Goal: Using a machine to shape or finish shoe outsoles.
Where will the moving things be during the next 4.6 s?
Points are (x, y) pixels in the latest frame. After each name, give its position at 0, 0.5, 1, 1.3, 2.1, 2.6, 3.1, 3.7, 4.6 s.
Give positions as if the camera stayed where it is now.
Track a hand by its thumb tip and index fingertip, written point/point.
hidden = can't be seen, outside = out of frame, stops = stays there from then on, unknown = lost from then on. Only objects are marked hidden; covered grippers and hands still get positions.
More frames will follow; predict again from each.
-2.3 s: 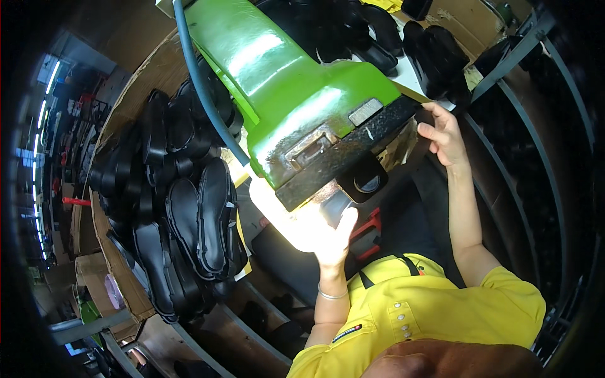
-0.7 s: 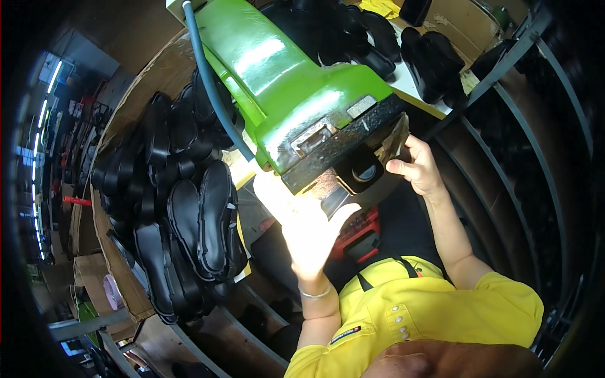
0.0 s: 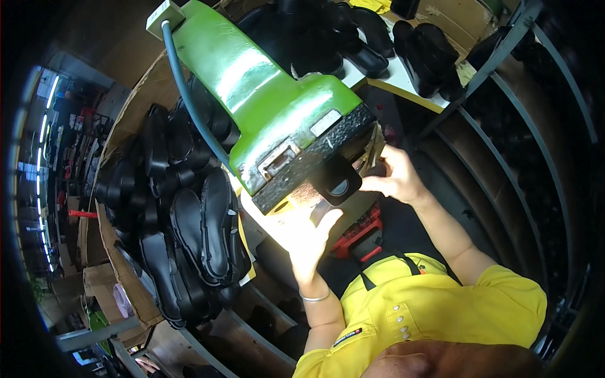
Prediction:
black shoe outsole: (345, 203) (345, 208) (339, 211) (333, 219) (366, 207) (366, 190) (365, 191) (345, 207) (349, 196)
left hand: (328, 213)/(313, 201) (340, 209)/(323, 211) (323, 213)/(310, 212) (324, 225)/(311, 217) (350, 215)/(337, 209) (320, 208)/(298, 200) (334, 216)/(308, 210) (325, 229)/(295, 225) (344, 206)/(315, 204)
right hand: (358, 185)/(362, 164) (368, 173)/(368, 160) (357, 190)/(358, 174) (339, 205)/(343, 182) (402, 205)/(394, 188) (398, 147)/(396, 123) (395, 165)/(397, 132) (364, 194)/(368, 156) (383, 170)/(380, 140)

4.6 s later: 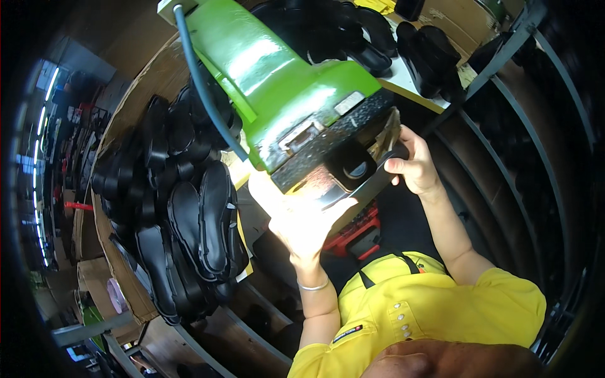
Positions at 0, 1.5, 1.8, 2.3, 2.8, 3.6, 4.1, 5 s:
black shoe outsole: (352, 192) (329, 208) (335, 198) (345, 197) (346, 197) (328, 205) (326, 206) (333, 206)
left hand: (346, 201)/(317, 198) (293, 226)/(286, 213) (301, 211)/(298, 204) (309, 211)/(302, 202) (336, 206)/(308, 204) (287, 220)/(281, 219) (328, 217)/(290, 215) (337, 225)/(314, 220)
right hand: (386, 166)/(383, 137) (351, 208)/(354, 175) (355, 206)/(360, 172) (373, 194)/(377, 159) (382, 162)/(376, 135) (353, 207)/(353, 174) (338, 219)/(342, 182) (343, 218)/(340, 182)

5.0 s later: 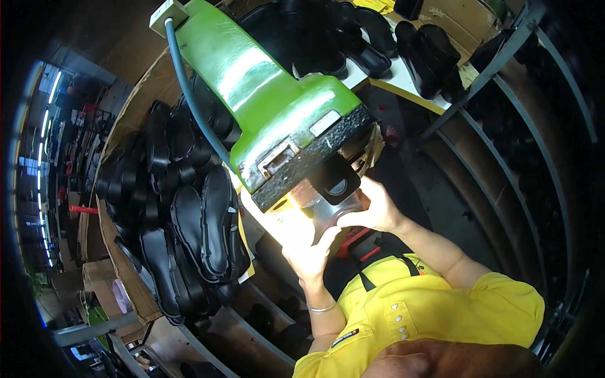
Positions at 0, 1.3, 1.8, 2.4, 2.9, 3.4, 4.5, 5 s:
black shoe outsole: (331, 210) (344, 208) (332, 221) (347, 217) (333, 218) (354, 214) (328, 212) (329, 217)
left hand: (335, 228)/(313, 223) (339, 220)/(327, 216) (332, 232)/(321, 221) (339, 225)/(330, 219) (331, 235)/(319, 228) (345, 217)/(339, 212) (341, 210)/(327, 199) (325, 223)/(310, 223)
right hand: (340, 222)/(337, 186) (355, 210)/(366, 181) (331, 227)/(339, 199) (355, 212)/(370, 191) (341, 226)/(349, 198) (365, 199)/(373, 179) (368, 198)/(370, 174) (346, 217)/(351, 189)

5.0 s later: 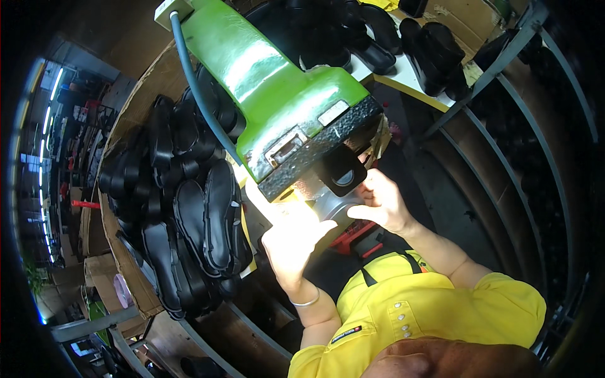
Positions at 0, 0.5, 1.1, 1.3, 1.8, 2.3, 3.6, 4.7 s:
black shoe outsole: (331, 213) (345, 221) (486, 149) (501, 59) (452, 62) stops
black shoe outsole: (382, 27) (382, 27) (382, 27) (382, 27) (382, 27) (382, 27) (394, 183) (377, 175)
left hand: (327, 219)/(312, 218) (320, 223)/(321, 213) (335, 196)/(329, 189) (355, 192)/(348, 186) (338, 207)/(342, 203) (342, 212)/(338, 209) (407, 224)/(365, 190) (352, 204)/(331, 195)
right hand: (349, 214)/(354, 185) (353, 234)/(350, 203) (507, 187)/(529, 170) (511, 111)/(521, 107) (466, 93)/(464, 88) (422, 74)/(419, 67) (435, 203)/(432, 187) (412, 152)/(416, 136)

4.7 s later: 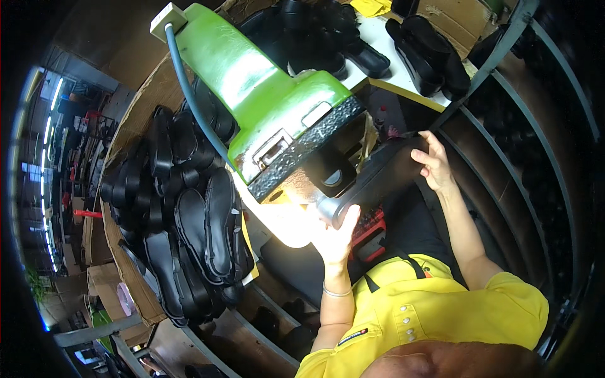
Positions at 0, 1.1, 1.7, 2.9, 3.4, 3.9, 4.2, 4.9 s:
black shoe outsole: (376, 178) (375, 177) (364, 185) (350, 206) (347, 211) (340, 216) (337, 215) (381, 193)
left hand: (353, 207)/(331, 199) (356, 215)/(332, 205) (332, 230)/(303, 212) (310, 214)/(320, 201) (329, 224)/(323, 223) (309, 212)/(305, 220) (330, 212)/(323, 217) (359, 206)/(344, 201)
right hand: (411, 154)/(414, 138) (412, 134)/(413, 111) (398, 153)/(399, 131) (373, 174)/(373, 161) (357, 190)/(361, 167) (346, 203)/(350, 184) (335, 210)/(338, 182) (420, 191)/(414, 173)

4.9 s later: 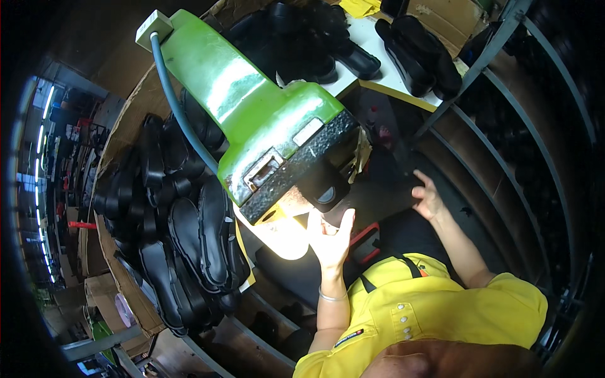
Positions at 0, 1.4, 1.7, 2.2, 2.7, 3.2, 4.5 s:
black shoe outsole: (373, 197) (347, 210) (350, 198) (338, 205) (325, 217) (331, 211) (320, 217)
left hand: (352, 211)/(337, 206) (316, 230)/(299, 227) (339, 214)/(312, 210) (329, 215)/(303, 222) (300, 236)/(287, 231) (292, 224)/(296, 233) (321, 238)/(297, 232)
right hand: (414, 192)/(407, 174) (376, 174)/(371, 137) (376, 181)/(372, 143) (365, 187)/(364, 155) (343, 217)/(347, 178) (349, 214)/(350, 175) (336, 225)/(336, 189)

